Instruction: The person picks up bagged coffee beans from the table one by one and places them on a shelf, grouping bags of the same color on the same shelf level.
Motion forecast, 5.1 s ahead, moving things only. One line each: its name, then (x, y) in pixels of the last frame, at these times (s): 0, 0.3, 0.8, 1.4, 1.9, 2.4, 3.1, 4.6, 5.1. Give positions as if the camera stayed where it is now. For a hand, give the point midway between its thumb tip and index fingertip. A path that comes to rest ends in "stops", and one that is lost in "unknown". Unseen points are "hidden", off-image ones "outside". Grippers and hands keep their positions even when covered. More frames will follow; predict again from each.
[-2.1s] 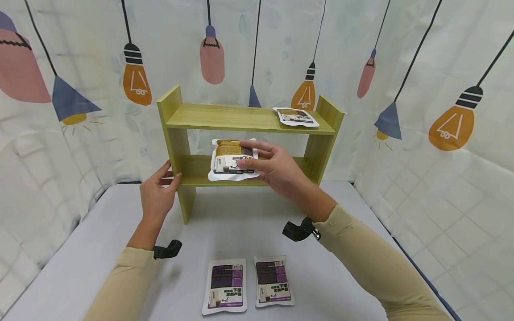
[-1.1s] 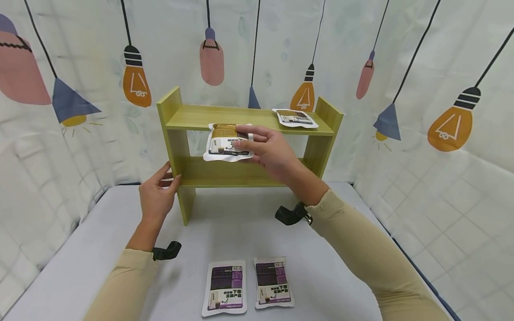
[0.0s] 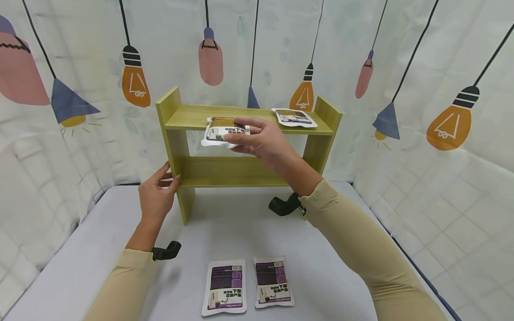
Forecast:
yellow and white coffee bag: (226, 132) (225, 130) (224, 129) (223, 124) (223, 121) (222, 118) (221, 116) stops

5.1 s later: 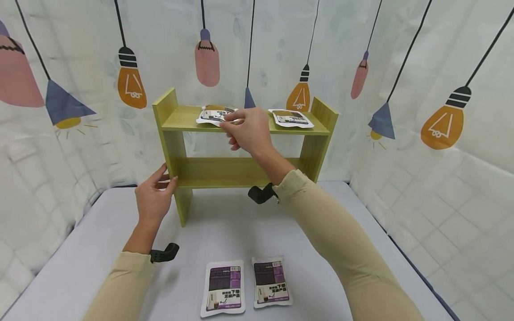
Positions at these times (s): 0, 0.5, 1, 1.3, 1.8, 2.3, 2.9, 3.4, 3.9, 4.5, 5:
right hand: (212, 122) (221, 132) (234, 163) (242, 180) (256, 204) (261, 228) (265, 248) (266, 262) (264, 272) (260, 279) (260, 281)

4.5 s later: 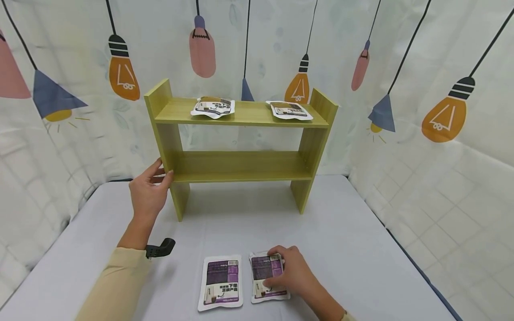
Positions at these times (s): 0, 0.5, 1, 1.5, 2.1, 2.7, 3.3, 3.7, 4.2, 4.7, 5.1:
purple and white coffee bag: (268, 276) (268, 276) (267, 276) (267, 275) (266, 273) (267, 269) (268, 254) (269, 247) (272, 236) (275, 230) (275, 225)
right hand: (257, 274) (257, 276) (256, 277) (255, 279) (253, 276) (255, 270) (259, 254) (261, 247) (264, 236) (267, 229) (267, 224)

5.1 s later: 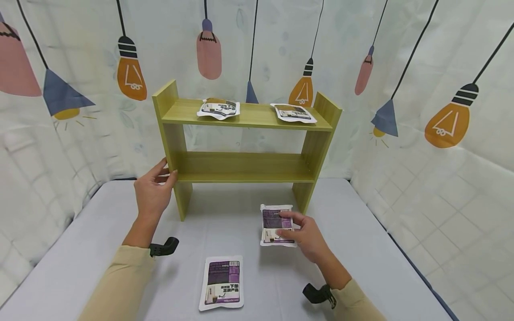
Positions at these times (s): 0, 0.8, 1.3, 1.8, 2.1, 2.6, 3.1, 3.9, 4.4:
purple and white coffee bag: (278, 226) (282, 215) (283, 210) (284, 203) (285, 199) (286, 192) (287, 189) (287, 186) (287, 183)
right hand: (270, 225) (275, 215) (277, 210) (278, 203) (278, 199) (280, 192) stops

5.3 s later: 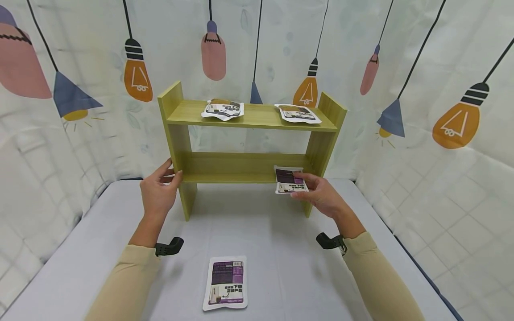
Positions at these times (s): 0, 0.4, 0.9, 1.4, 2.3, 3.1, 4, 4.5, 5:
purple and white coffee bag: (291, 180) (290, 178) (290, 176) (289, 173) (288, 170) (287, 169) stops
right hand: (286, 186) (286, 184) (286, 183) (287, 181) (286, 179) (286, 178) (285, 176) (286, 175) (284, 181)

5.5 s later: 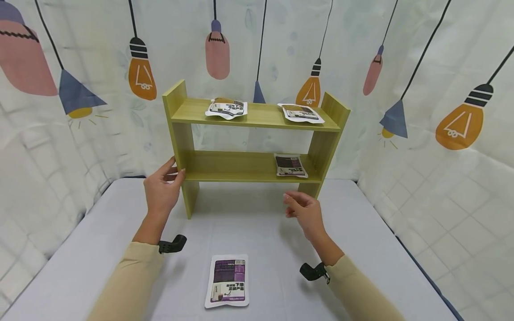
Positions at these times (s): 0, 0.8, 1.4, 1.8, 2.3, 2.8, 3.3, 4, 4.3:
right hand: (277, 196) (263, 222) (248, 243) (240, 255) (234, 264) (229, 270) (223, 276) (218, 280) (218, 280)

